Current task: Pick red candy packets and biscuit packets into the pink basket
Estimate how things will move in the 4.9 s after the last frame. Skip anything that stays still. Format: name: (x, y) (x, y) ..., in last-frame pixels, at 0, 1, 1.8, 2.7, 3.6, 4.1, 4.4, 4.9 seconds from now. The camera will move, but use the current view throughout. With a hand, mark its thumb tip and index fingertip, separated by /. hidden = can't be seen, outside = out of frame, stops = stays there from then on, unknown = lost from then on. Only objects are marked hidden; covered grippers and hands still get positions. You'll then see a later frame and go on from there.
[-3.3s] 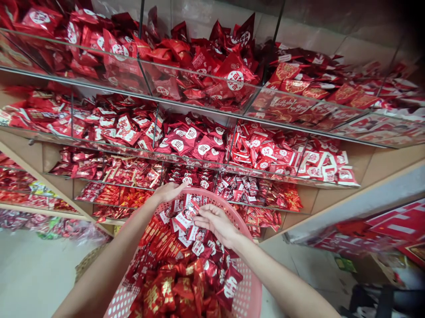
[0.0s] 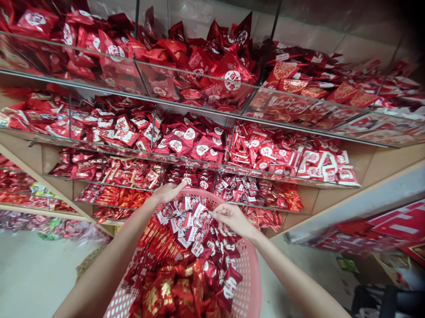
dark red and white candy packet: hidden hidden hidden (220, 222) (201, 213) (197, 212) (198, 215) (195, 217)
right hand: (214, 215)/(215, 216) (208, 208)/(214, 207) (220, 180)/(223, 183) (219, 205)/(218, 212) (202, 214)/(197, 210) (198, 202)/(195, 198) (198, 207)/(194, 195) (200, 206)/(198, 203)

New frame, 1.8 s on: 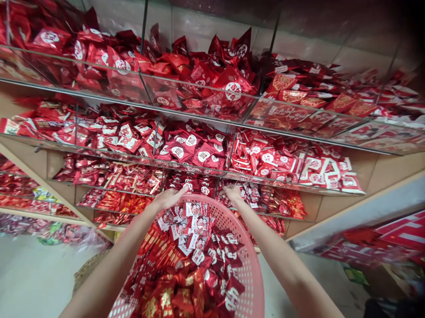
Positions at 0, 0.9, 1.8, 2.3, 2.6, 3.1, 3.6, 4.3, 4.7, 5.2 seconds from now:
dark red and white candy packet: hidden (222, 229) (202, 220) (199, 219) (199, 222) (197, 224) (190, 216) hidden hidden hidden
right hand: (221, 186)/(224, 189) (220, 212)/(219, 219) (203, 221)/(198, 217) (200, 209)/(197, 204) (199, 214)/(195, 202) (201, 212)/(199, 210) (198, 213)/(194, 208) (183, 209)/(182, 206) (186, 205)/(187, 200) (227, 188)/(226, 191)

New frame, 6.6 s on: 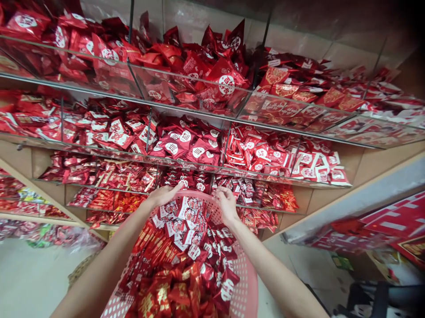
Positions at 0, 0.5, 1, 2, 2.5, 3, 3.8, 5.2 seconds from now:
pink plastic basket: (182, 266) (181, 263) (183, 260) (180, 266) (179, 267) (180, 269) (181, 274) (180, 277)
small red and white candy packet: hidden hidden hidden (212, 222) (209, 231) (197, 246) (184, 253) (175, 241)
right hand: (216, 190)/(217, 188) (237, 181)/(235, 181) unknown

